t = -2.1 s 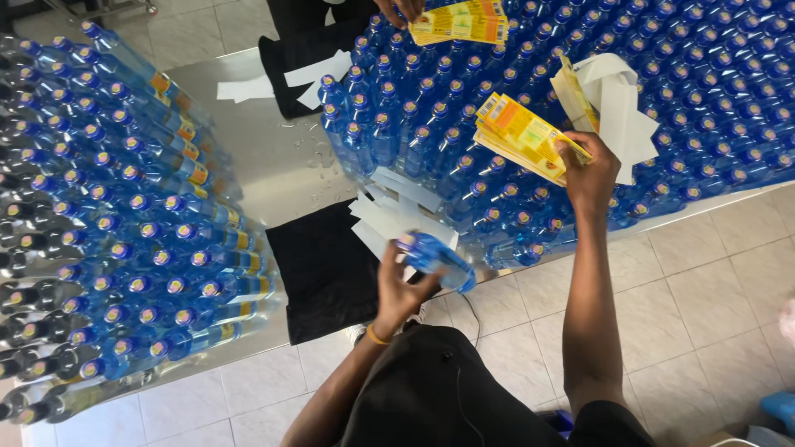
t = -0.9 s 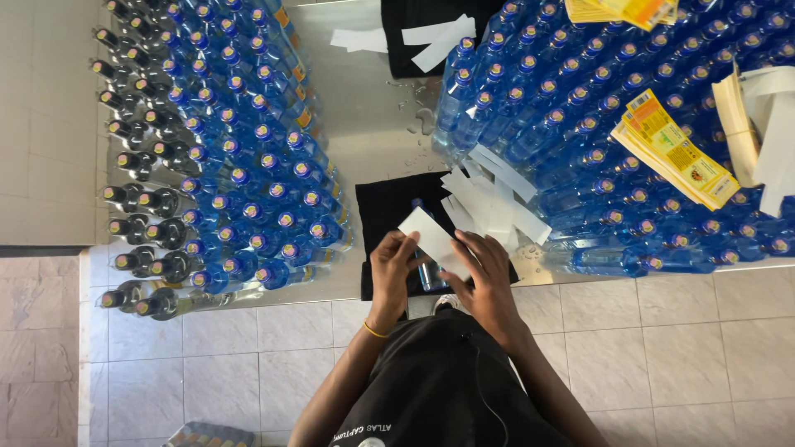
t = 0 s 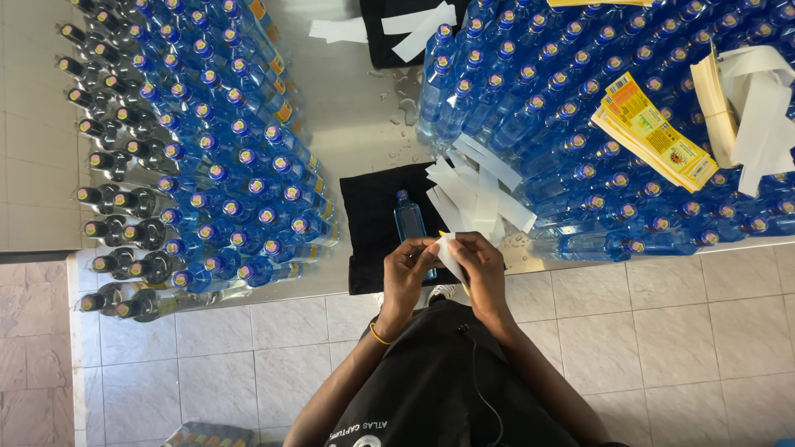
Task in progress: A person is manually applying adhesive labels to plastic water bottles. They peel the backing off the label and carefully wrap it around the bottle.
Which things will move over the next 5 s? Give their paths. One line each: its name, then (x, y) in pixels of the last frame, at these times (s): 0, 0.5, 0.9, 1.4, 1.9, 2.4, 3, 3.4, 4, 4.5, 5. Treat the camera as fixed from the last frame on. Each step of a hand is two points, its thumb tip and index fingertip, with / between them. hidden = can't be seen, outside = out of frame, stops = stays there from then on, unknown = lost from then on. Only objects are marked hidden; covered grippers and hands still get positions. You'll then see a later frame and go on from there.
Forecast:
yellow adhesive label: (451, 257) (413, 247) (442, 246) (460, 247) (490, 254) (523, 253) (550, 225) (513, 230) (602, 254) (586, 277) (443, 249)
white backing paper strip: hidden hidden hidden hidden hidden hidden hidden (504, 224) (540, 224) (453, 170) (463, 147)
left hand: (437, 246)/(439, 242) (389, 220)/(386, 208) (411, 231)/(402, 217) (471, 271)/(462, 236) (472, 227)/(482, 234) (512, 234)/(519, 234) (457, 171)/(465, 171) (485, 222)/(490, 226) (461, 181)/(479, 187) (455, 173)/(476, 171) (422, 227)/(450, 229)
right hand: (454, 242)/(449, 240) (469, 272)/(463, 260) (465, 242)/(463, 239) (463, 250)/(462, 245) (502, 254)/(500, 243) (531, 250)/(529, 236) (562, 245)/(561, 229) (521, 241)/(521, 235) (609, 275)/(610, 263) (624, 296)/(622, 285) (481, 285)/(464, 281)

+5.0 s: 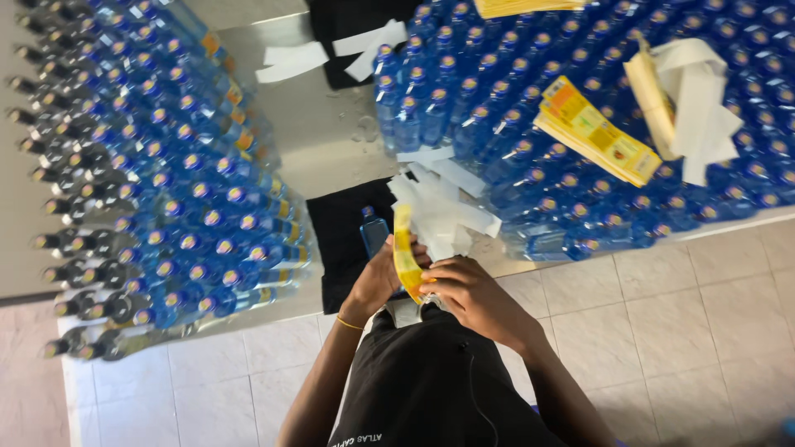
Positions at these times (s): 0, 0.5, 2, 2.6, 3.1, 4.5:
blue plastic water bottle: (376, 242) (376, 242) (376, 242) (376, 242) (374, 248) (447, 242)
yellow adhesive label: (406, 258) (393, 274) (393, 277) (390, 278) (389, 279) (447, 299)
left hand: (388, 237)/(417, 237) (375, 270)/(377, 267) (375, 275)/(372, 283) (378, 273)/(375, 280) (371, 282)/(368, 281) (382, 262)/(399, 205)
right hand: (441, 293)/(424, 290) (443, 276)/(431, 276) (402, 273)/(411, 275) (400, 275)/(418, 261) (395, 289)/(418, 248) (468, 265)/(430, 241)

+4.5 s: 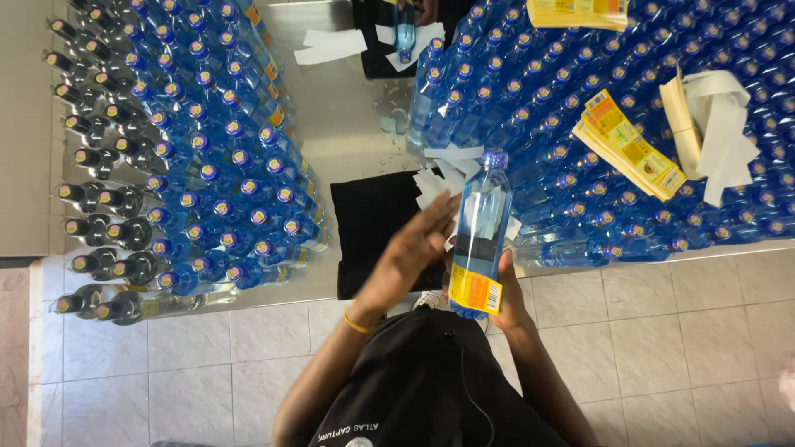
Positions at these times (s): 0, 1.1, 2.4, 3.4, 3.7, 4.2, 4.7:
blue plastic water bottle: (481, 233) (392, 200) hidden hidden hidden hidden hidden
yellow adhesive label: (476, 289) (368, 213) hidden hidden hidden hidden hidden
blue plastic water bottle: hidden hidden hidden hidden (564, 245) (541, 231) (437, 236)
yellow adhesive label: hidden hidden hidden (695, 122) (695, 122) (671, 119) (668, 130)
left hand: (440, 238)/(448, 190) (371, 305)/(350, 272) (403, 229)/(389, 203) (478, 231)/(470, 203) (552, 253)/(543, 212) (551, 243)/(532, 214) (442, 208)/(427, 205)
right hand: (502, 256)/(460, 233) (372, 213)/(386, 192) (413, 235)/(420, 209) (629, 190)/(630, 178) (621, 160)/(641, 135) (620, 159)/(636, 139) (650, 146)/(674, 121)

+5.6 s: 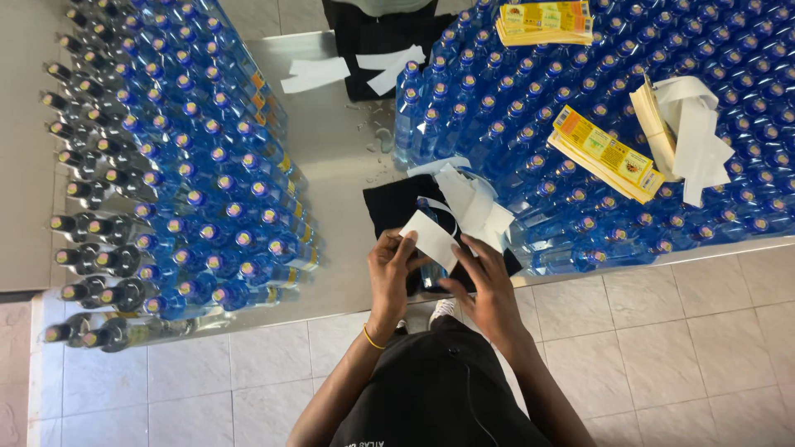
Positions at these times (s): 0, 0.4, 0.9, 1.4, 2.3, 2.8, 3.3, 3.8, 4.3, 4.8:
yellow adhesive label: (434, 241) (512, 250) (567, 236) (481, 248) (467, 228) (501, 238) (616, 204) (444, 250) (427, 252) (436, 257)
white backing paper strip: hidden hidden hidden hidden hidden (472, 235) (446, 168) (437, 168) stops
left hand: (411, 235)/(415, 236) (465, 244)/(469, 244) (511, 246)/(512, 243) (415, 227)/(415, 226) (467, 256)/(463, 227) (458, 220)/(462, 222) (455, 174)/(431, 161) (420, 256)/(421, 250) (420, 264)/(419, 267) (421, 268)/(415, 273)
right hand: (442, 276)/(451, 247) (475, 257)/(478, 234) (514, 245)/(507, 236) (512, 290)/(508, 284) (479, 238)/(475, 236) (493, 244)/(493, 236) (585, 265)/(574, 254) (487, 284)/(473, 287) (459, 268)/(442, 267) (455, 264)/(454, 265)

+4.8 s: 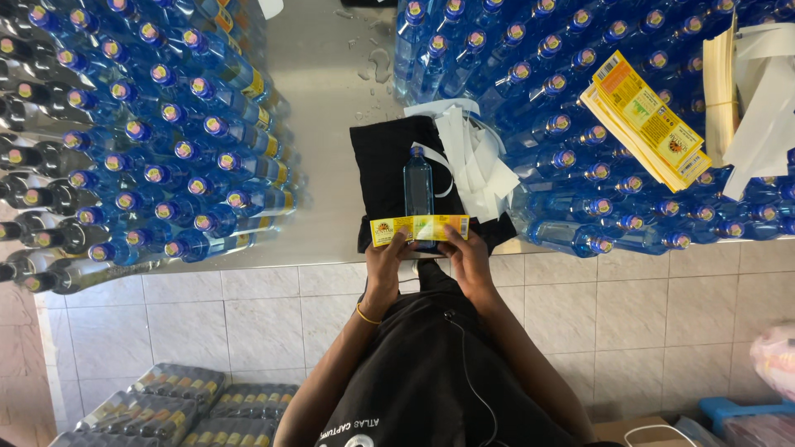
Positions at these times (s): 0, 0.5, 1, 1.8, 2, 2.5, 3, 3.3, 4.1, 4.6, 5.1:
blue plastic water bottle: (419, 194) (419, 194) (419, 194) (417, 195) (404, 208) (395, 244) (390, 228) (434, 227) (399, 214) (311, 166) (248, 91)
yellow adhesive label: (420, 230) (418, 228) (418, 228) (422, 230) (428, 247) (436, 272) (421, 257) (459, 276) (399, 262) (337, 181) (292, 123)
left hand: (407, 228)/(400, 231) (406, 224)/(396, 230) (405, 225)/(395, 232) (415, 231)/(406, 240) (330, 266)/(367, 235) (398, 228)/(404, 182) (384, 175)/(370, 159) (372, 236)/(391, 169) (413, 279)/(383, 212) (335, 289)/(307, 256) (341, 274)/(328, 245)
right hand: (445, 225)/(445, 224) (438, 224)/(442, 222) (438, 224)/(442, 223) (420, 242)/(445, 225) (434, 267)/(457, 220) (448, 228)/(437, 188) (415, 274)/(419, 224) (479, 287)/(437, 241) (414, 265)/(419, 200) (318, 175)/(325, 146) (265, 90)/(265, 76)

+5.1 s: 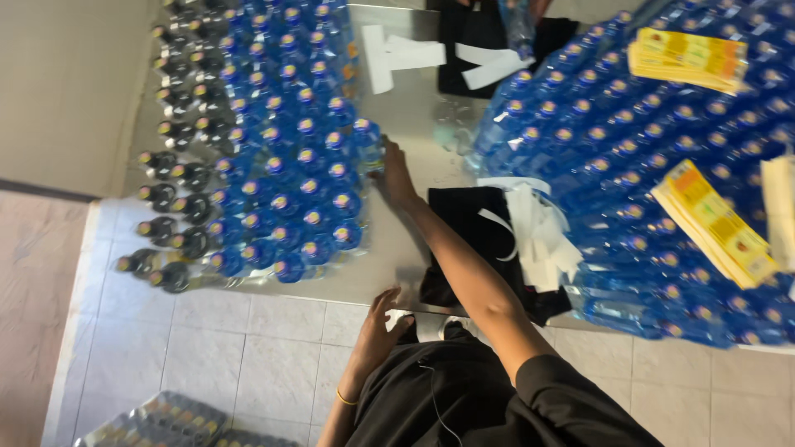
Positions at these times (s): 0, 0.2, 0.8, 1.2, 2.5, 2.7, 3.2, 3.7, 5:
yellow adhesive label: (400, 178) (387, 162) stops
blue plastic water bottle: hidden hidden (510, 162) (481, 204) (504, 241) stops
yellow adhesive label: (718, 221) (718, 221) (708, 206) (732, 206) (517, 266) (520, 274) (542, 287) (528, 281) (569, 305)
left hand: (410, 319)/(399, 290) (449, 268)/(448, 256) (518, 169)/(512, 138) (462, 183)/(434, 171) (506, 264)/(498, 257) (499, 261)/(500, 258) (527, 276)/(529, 273) (489, 240)/(492, 232) (549, 276)/(554, 277)
right hand: (371, 150)/(372, 139) (461, 206)/(474, 180) (732, 226)/(746, 221) (765, 250)/(770, 248) (504, 277)/(526, 248) (501, 279)/(519, 252) (537, 277)/(532, 256) (565, 330)/(566, 332) (573, 297)/(566, 286)

